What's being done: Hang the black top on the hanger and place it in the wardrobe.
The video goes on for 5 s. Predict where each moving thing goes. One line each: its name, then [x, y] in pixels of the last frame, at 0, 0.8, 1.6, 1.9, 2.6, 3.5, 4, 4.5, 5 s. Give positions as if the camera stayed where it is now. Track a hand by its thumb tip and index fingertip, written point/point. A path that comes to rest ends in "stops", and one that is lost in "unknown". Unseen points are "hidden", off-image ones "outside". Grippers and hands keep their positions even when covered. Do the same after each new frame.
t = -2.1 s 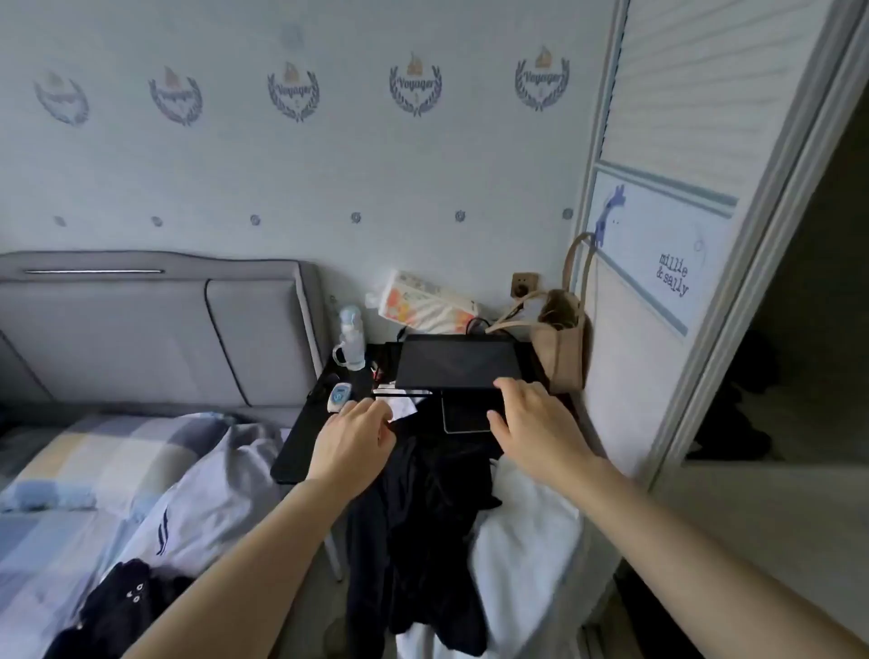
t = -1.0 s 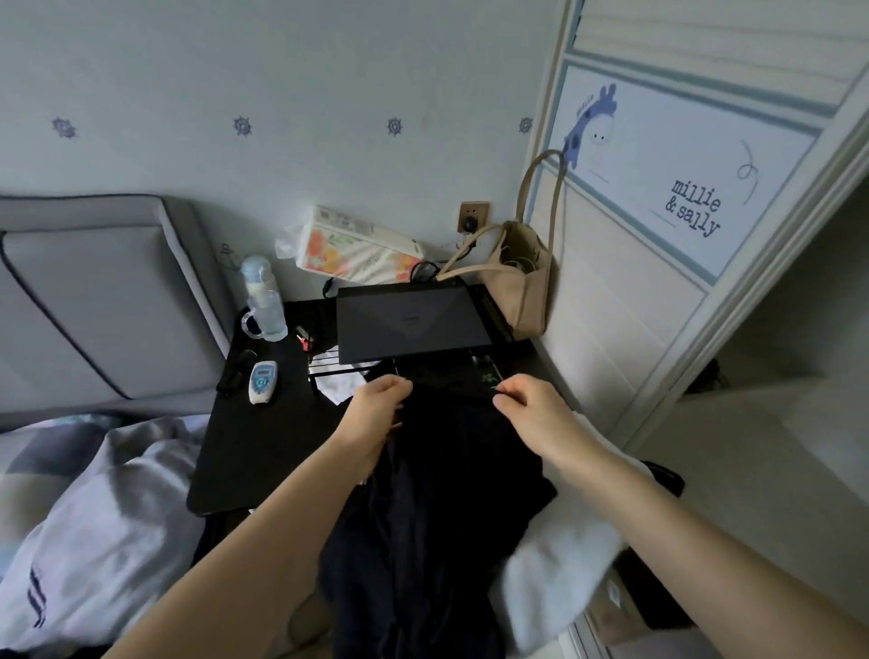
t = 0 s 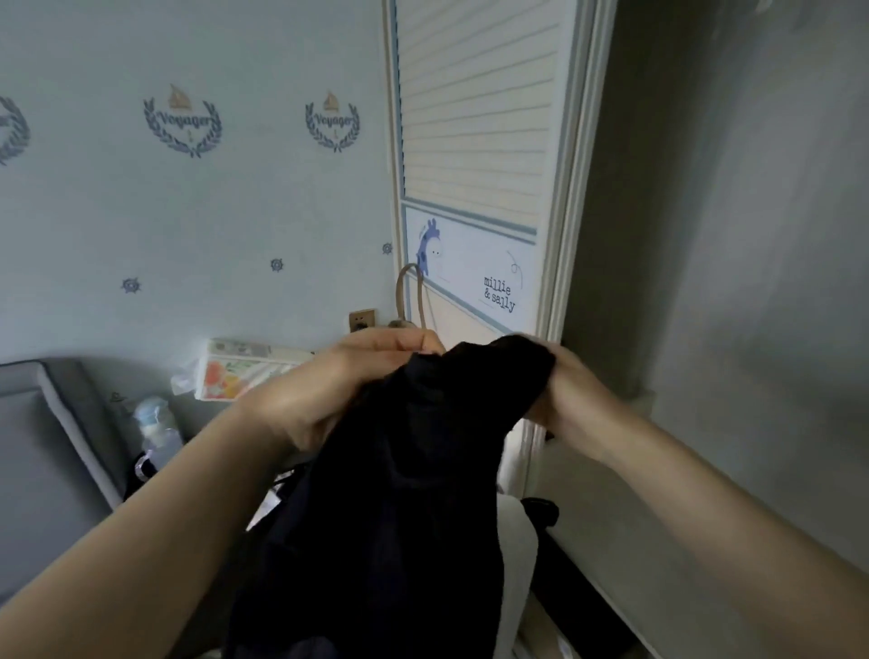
black long-sleeved top: [394, 510] [687, 514] [671, 533] outside [791, 469] [669, 233] [617, 201] [619, 205] [610, 218]
white wire hanger: hidden outside outside outside outside outside outside outside [706, 17]
left hand: [432, 364]/[432, 373] [613, 275]/[634, 279] [672, 441]/[719, 440] [868, 374]/[803, 315] [733, 202]/[768, 212] [616, 143]/[627, 141] [641, 120]/[650, 120] [643, 120]/[654, 121] [637, 134]/[643, 139]
right hand: [509, 360]/[487, 364] [673, 301]/[673, 339] [819, 286]/[795, 320] [803, 309]/[798, 296] [772, 358]/[781, 392] [763, 119]/[756, 127] outside outside [691, 18]/[693, 10]

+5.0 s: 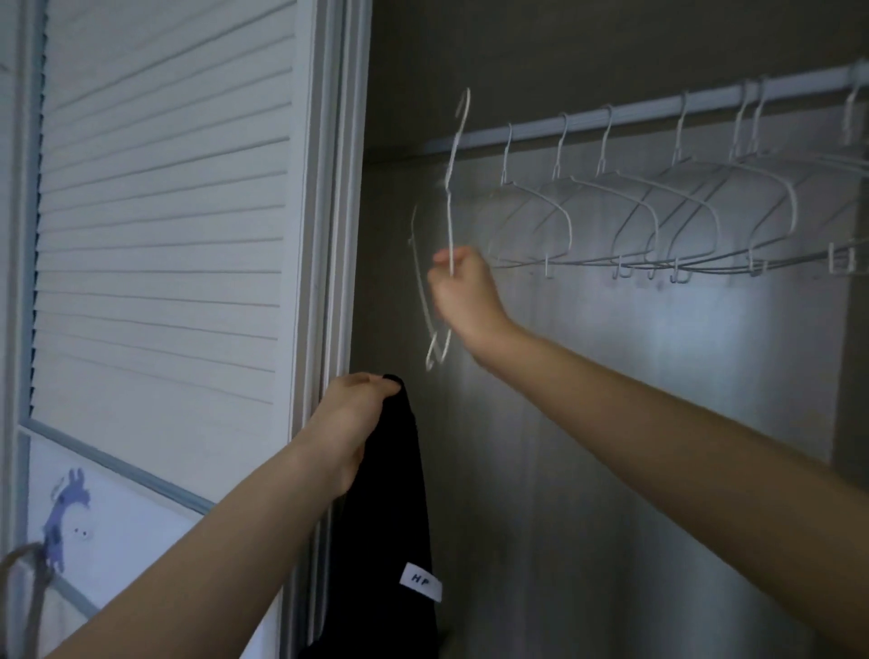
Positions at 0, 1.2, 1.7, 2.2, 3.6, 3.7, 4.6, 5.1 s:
black long-sleeved top: [383, 530] outside outside outside outside outside [529, 572] [622, 548]
white wire hanger: [443, 265] outside outside outside [510, 505] [523, 464] [682, 264] [729, 252]
left hand: [399, 387]/[406, 392] outside outside outside [249, 538]/[260, 548] [263, 489]/[275, 498] [381, 347]/[401, 353] [525, 358]/[520, 324]
right hand: [435, 266]/[435, 259] outside outside outside [795, 532]/[795, 544] [795, 508]/[764, 475] outside outside

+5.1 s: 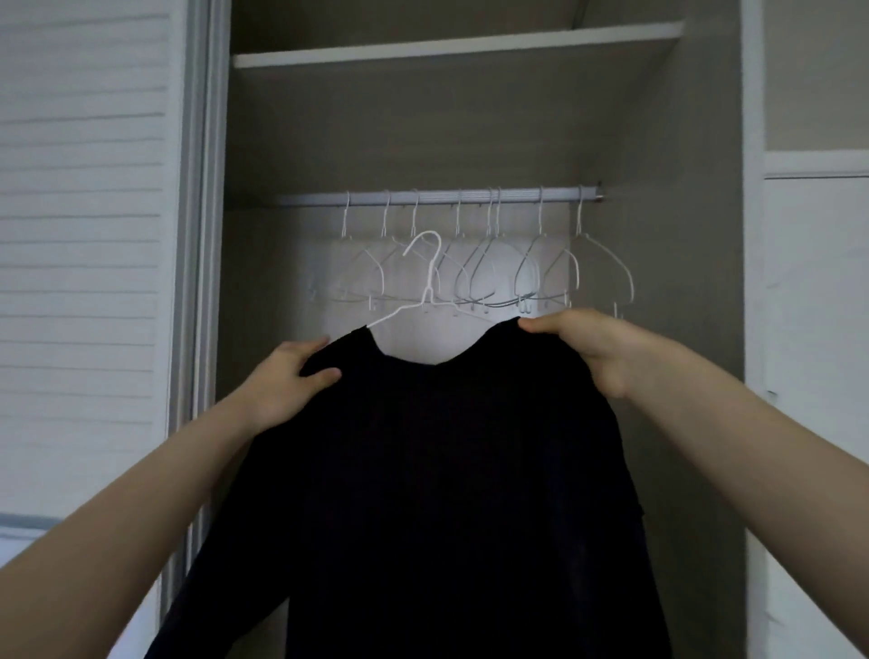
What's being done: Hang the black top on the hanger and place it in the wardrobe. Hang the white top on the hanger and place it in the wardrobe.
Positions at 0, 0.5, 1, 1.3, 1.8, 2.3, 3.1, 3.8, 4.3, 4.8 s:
black long-sleeved top: [441, 503] [352, 505] [311, 432] [313, 406] [285, 419] [288, 431] stops
white wire hanger: [429, 312] [324, 260] [298, 232] [313, 210] [305, 250] stops
left hand: [342, 371]/[341, 349] [371, 398]/[350, 350] [282, 340]/[295, 342] [302, 300]/[304, 293] [295, 344]/[297, 344] [264, 401]/[267, 392] outside unknown
right hand: [513, 329]/[509, 352] [323, 287]/[311, 294] [297, 248]/[291, 248] [307, 220]/[305, 217] [298, 255]/[290, 249] [283, 303]/[281, 290] outside outside outside outside

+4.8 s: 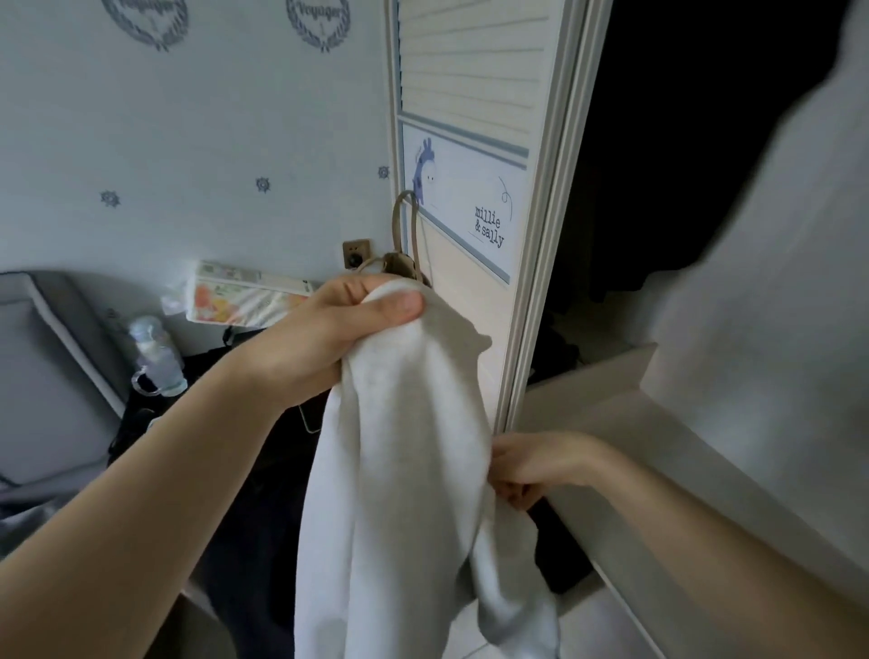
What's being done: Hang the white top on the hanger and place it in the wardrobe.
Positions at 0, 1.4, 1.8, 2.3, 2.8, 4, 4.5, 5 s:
white sweatshirt: [407, 489] [349, 523] [553, 484] outside [726, 331] [666, 56] [660, 63] [655, 67]
left hand: [424, 303]/[440, 319] [423, 365]/[413, 400] [569, 371]/[561, 363] [747, 236]/[742, 257] [748, 158]/[734, 194] outside outside outside
right hand: [468, 478]/[464, 492] [455, 370]/[445, 394] [690, 307]/[663, 326] outside outside outside outside outside

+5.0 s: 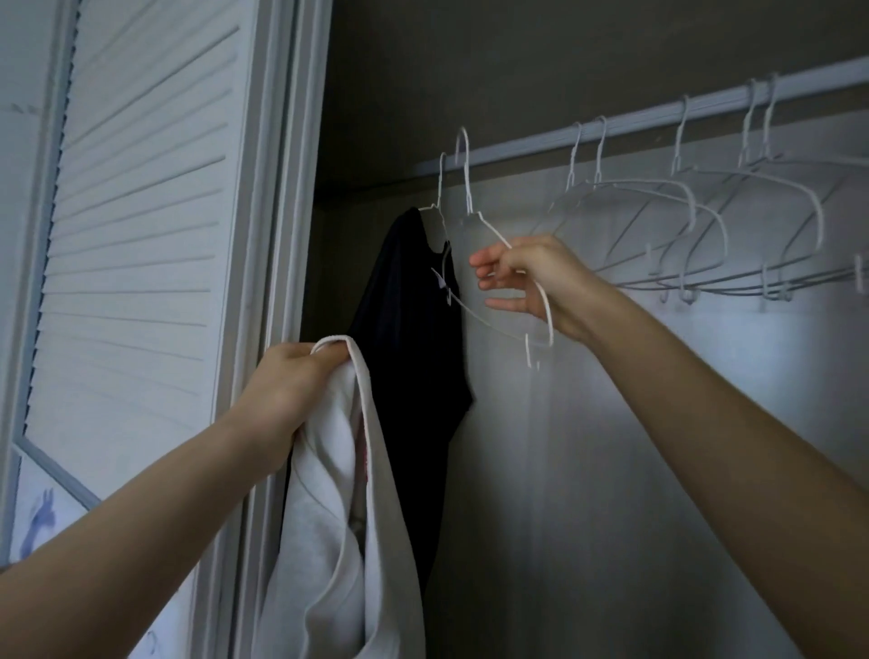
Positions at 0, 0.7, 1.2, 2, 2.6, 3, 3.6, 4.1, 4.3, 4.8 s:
white sweatshirt: [342, 523] outside outside hidden hidden hidden hidden hidden hidden hidden
white wire hanger: [489, 272] outside hidden hidden hidden hidden hidden hidden hidden hidden
left hand: [349, 341]/[361, 373] [303, 513]/[306, 558] outside unknown
right hand: [497, 280]/[471, 267] [533, 541]/[552, 641] unknown

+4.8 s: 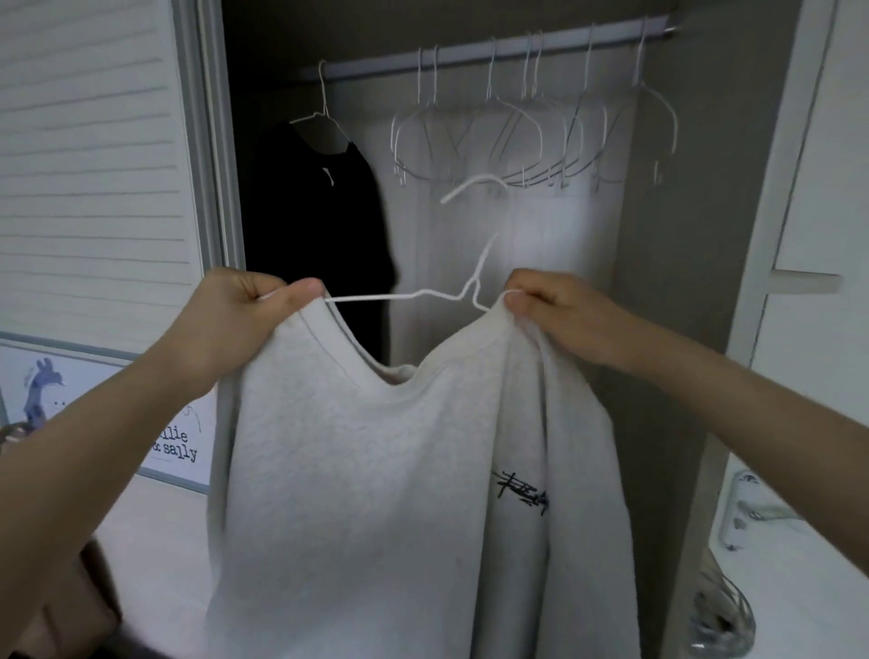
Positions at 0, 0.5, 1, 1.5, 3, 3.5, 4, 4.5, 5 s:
white sweatshirt: [414, 496] [400, 486] [408, 481] [416, 438] [354, 239] [370, 242] [366, 237] [359, 281] [338, 353]
white wire hanger: [459, 306] [443, 298] [414, 316] [376, 276] [343, 96] [354, 120] [359, 119] [345, 126] [333, 123]
left hand: [319, 287]/[267, 326] [307, 271]/[252, 320] [364, 299]/[316, 341] [336, 272]/[291, 311] [360, 228]/[347, 188] [347, 245]/[361, 238] [354, 229]/[359, 240] [350, 246]/[348, 251] [258, 339]/[258, 322]
right hand: [506, 294]/[511, 315] [511, 315]/[531, 372] [461, 310]/[499, 358] [503, 284]/[521, 346] unknown

